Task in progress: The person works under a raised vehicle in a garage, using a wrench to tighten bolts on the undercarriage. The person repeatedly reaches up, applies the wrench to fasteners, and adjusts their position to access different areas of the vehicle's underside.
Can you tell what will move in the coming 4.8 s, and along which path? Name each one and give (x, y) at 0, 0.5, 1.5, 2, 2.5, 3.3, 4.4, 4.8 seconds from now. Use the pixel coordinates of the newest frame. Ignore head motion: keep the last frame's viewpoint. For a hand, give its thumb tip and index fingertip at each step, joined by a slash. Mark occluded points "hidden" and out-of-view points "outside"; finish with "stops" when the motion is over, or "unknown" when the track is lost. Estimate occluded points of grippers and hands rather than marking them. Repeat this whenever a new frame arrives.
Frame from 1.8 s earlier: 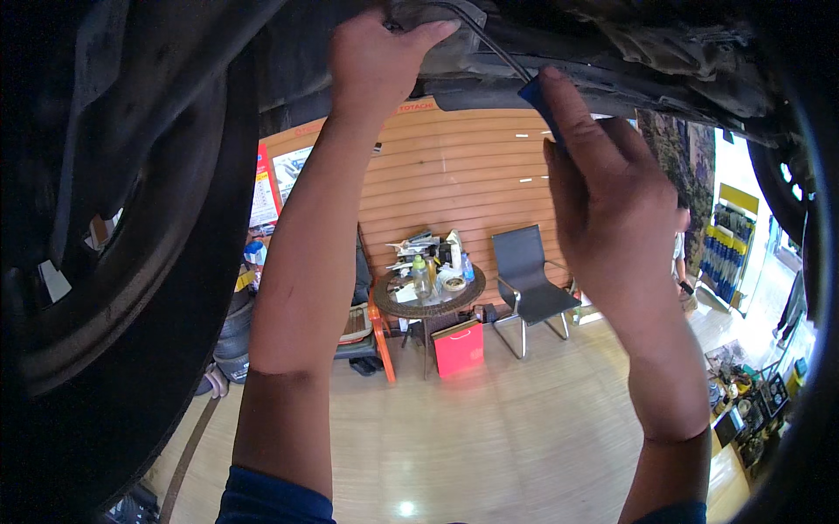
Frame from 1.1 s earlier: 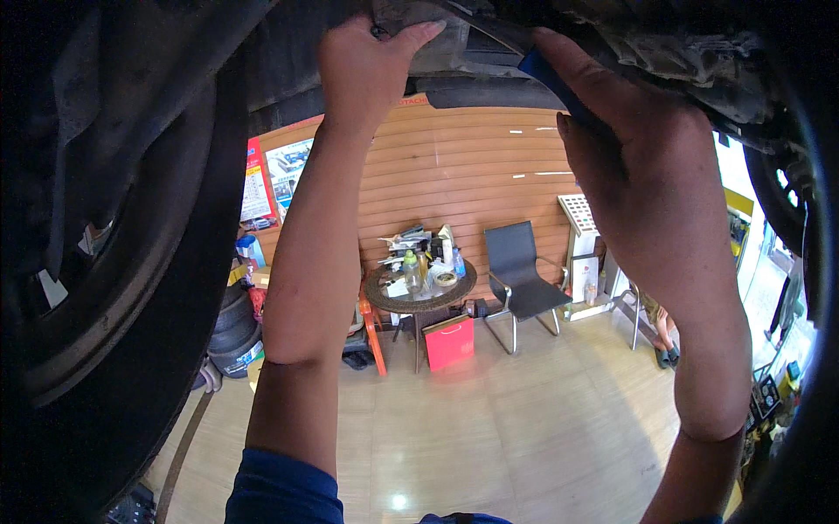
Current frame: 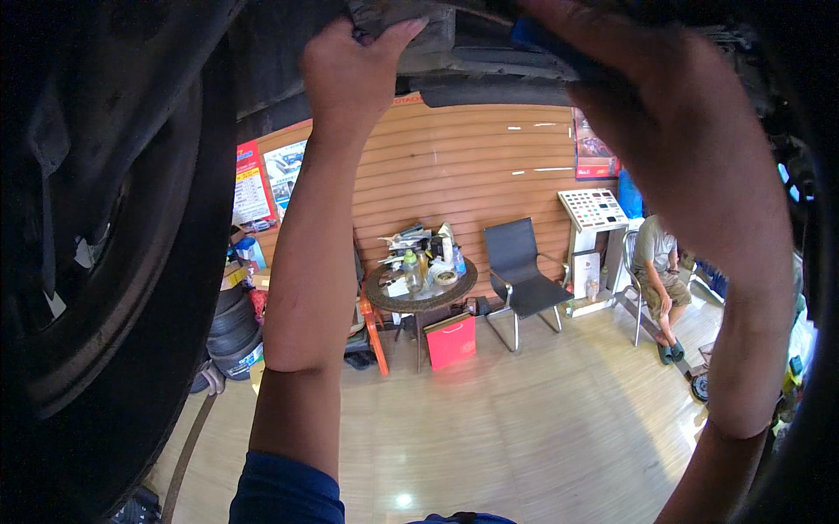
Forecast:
blue-handled pry tool: (519, 28) (503, 28) (521, 78) (506, 84) (535, 31) (540, 48) (527, 343) (519, 378)
L-shaped metal socket wrench: hidden hidden hidden hidden hidden hidden (401, 194) (450, 441)
left hand: (417, 31)/(384, 34) (439, 26)/(405, 31) (416, 35)/(378, 37) (413, 30)/(385, 36) (414, 29)/(384, 32) (389, 50)/(361, 46) (390, 76)/(380, 78) (441, 392)/(445, 401)
right hand: (595, 82)/(526, 7) (639, 112)/(570, 27) (547, 146)/(506, 33) (522, 162)/(492, 62) (594, 89)/(553, 7) (576, 107)/(546, 28) (576, 126)/(541, 96) (541, 390)/(524, 373)

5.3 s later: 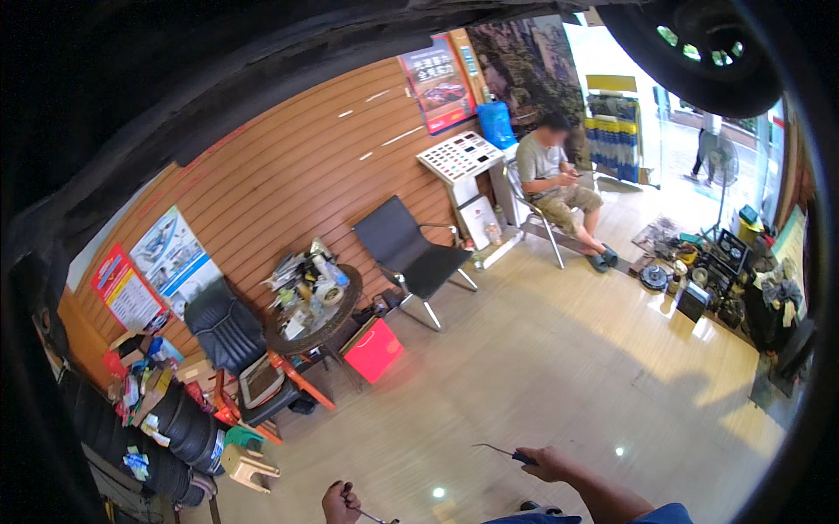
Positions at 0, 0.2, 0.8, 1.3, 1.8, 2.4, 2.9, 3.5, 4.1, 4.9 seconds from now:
blue-handled pry tool: (511, 455) (518, 434) (647, 215) (461, 206) (414, 207) (354, 295) (349, 301) (339, 299) (329, 293) hidden
L-shaped metal socket wrench: (367, 515) (418, 472) (395, 403) (382, 359) (375, 325) (352, 317) (339, 324) (337, 313) (332, 305) (347, 329)
left hand: (345, 482)/(348, 484) (398, 440)/(397, 436) (409, 383)/(411, 381) (365, 339)/(366, 339) (355, 312)/(356, 312) (336, 313)/(337, 313) (326, 321)/(327, 320) (325, 316)/(325, 314) (317, 312)/(321, 309) (353, 334)/(353, 345)
right hand: (523, 471)/(519, 453) (529, 450)/(529, 437) (632, 238)/(605, 258) (420, 213)/(422, 218) (407, 219)/(411, 224) (355, 300)/(358, 305) (351, 302)/(354, 302) (344, 296)/(342, 294) (337, 288)/(335, 288) (336, 323)/(340, 323)

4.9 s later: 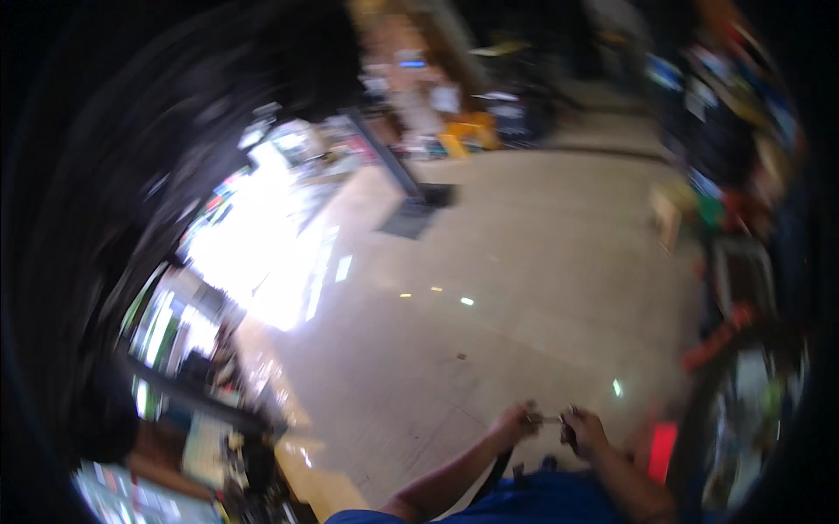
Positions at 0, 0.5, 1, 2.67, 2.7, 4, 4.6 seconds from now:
L-shaped metal socket wrench: (551, 421) (448, 386) (397, 327) (139, 99) (140, 98) (165, 112) (44, 300)
left hand: (536, 419)/(538, 407) (437, 398)/(444, 401) (397, 355)/(405, 345) (122, 125)/(120, 104) (122, 124)/(120, 104) (189, 139)/(185, 130) (41, 323)/(34, 325)
right hand: (566, 415)/(563, 421) (452, 363)/(450, 372) (389, 312)/(384, 327) (168, 76)/(159, 68) (168, 76)/(160, 67) (173, 127)/(158, 115) (49, 273)/(45, 273)

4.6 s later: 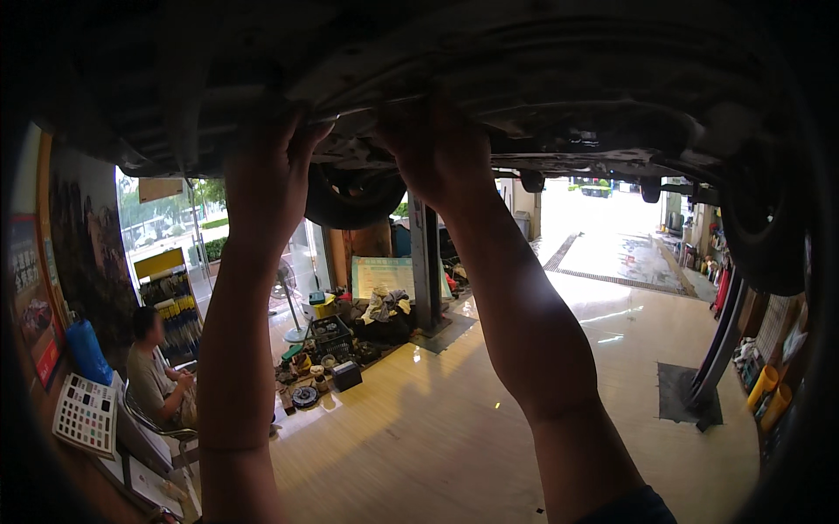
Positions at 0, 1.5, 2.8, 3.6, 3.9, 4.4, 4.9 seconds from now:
L-shaped metal socket wrench: (361, 110) hidden (444, 92) (273, 157) (268, 153) (292, 138) (271, 149)
left hand: (325, 128)/(313, 116) (402, 68)/(383, 60) (425, 122)/(454, 129) (251, 160)/(262, 166) (247, 161)/(253, 157) (265, 149)/(262, 131) (246, 163)/(253, 146)
right hand: (402, 94)/(397, 84) (448, 84)/(433, 80) (422, 113)/(429, 94) (300, 140)/(290, 139) (299, 135)/(285, 137) (279, 150)/(275, 145) (293, 148)/(292, 147)

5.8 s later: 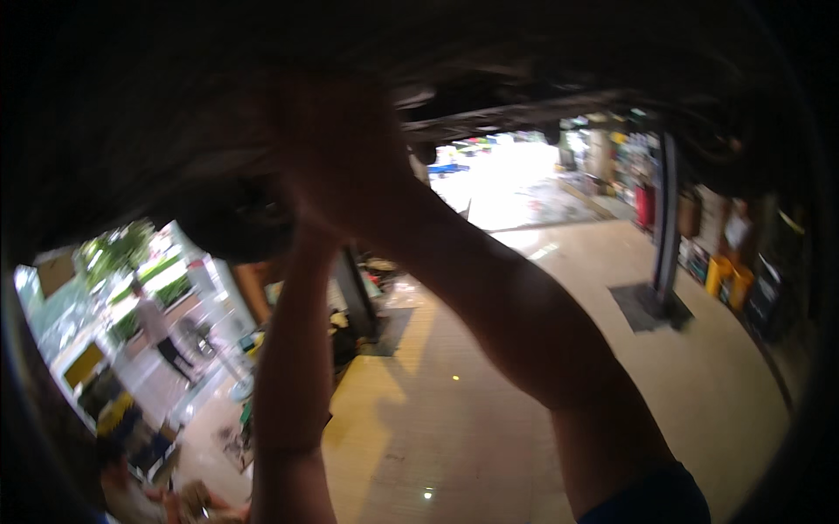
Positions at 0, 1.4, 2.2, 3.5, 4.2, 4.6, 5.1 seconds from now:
L-shaped metal socket wrench: hidden (121, 199) hidden (211, 234) (164, 218) (167, 210) (161, 226)
left hand: (345, 158)/(332, 154) (94, 236)/(100, 203) (216, 193)/(213, 180) (186, 207)/(202, 195) (141, 190)/(154, 181) (146, 187)/(158, 175) (150, 173)/(166, 155)
right hand: (273, 127)/(282, 108) (169, 150)/(150, 155) (167, 175)/(171, 165) (226, 265)/(229, 254) (179, 225)/(164, 224) (178, 233)/(179, 222) (158, 266)/(164, 262)

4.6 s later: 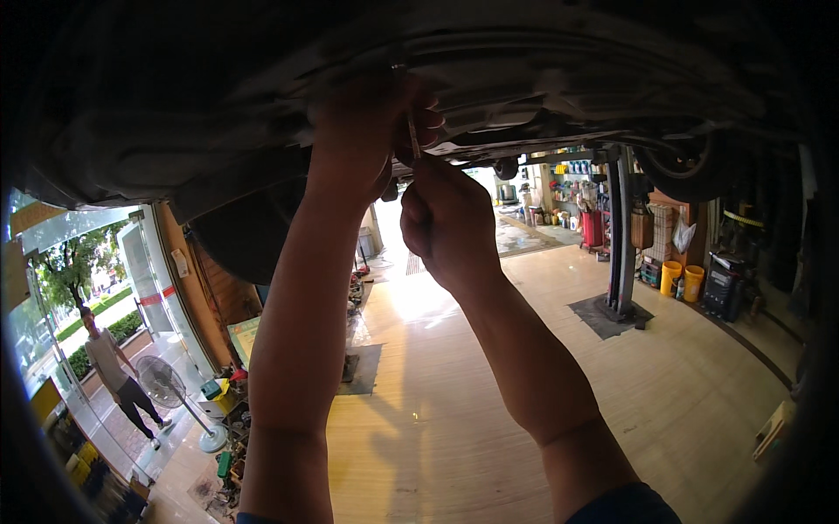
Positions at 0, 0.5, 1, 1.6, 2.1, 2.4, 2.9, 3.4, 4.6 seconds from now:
L-shaped metal socket wrench: (413, 134) (407, 150) (380, 154) (410, 166) (401, 169) (401, 135) (395, 147) (405, 160) (398, 154)
left hand: (416, 81)/(418, 82) (403, 70)/(407, 67) (384, 110)/(372, 76) (422, 99)/(406, 58) (407, 92)/(407, 68) (422, 64)/(419, 65) (405, 112)/(403, 81) (400, 76)/(410, 63) (382, 78)/(394, 83)
right hand: (417, 174)/(395, 163) (420, 207)/(402, 209) (409, 215)/(395, 200) (452, 173)/(410, 199) (422, 212)/(422, 187) (402, 207)/(418, 200) (400, 197)/(379, 206) (412, 213)/(411, 184) (373, 204)/(380, 197)

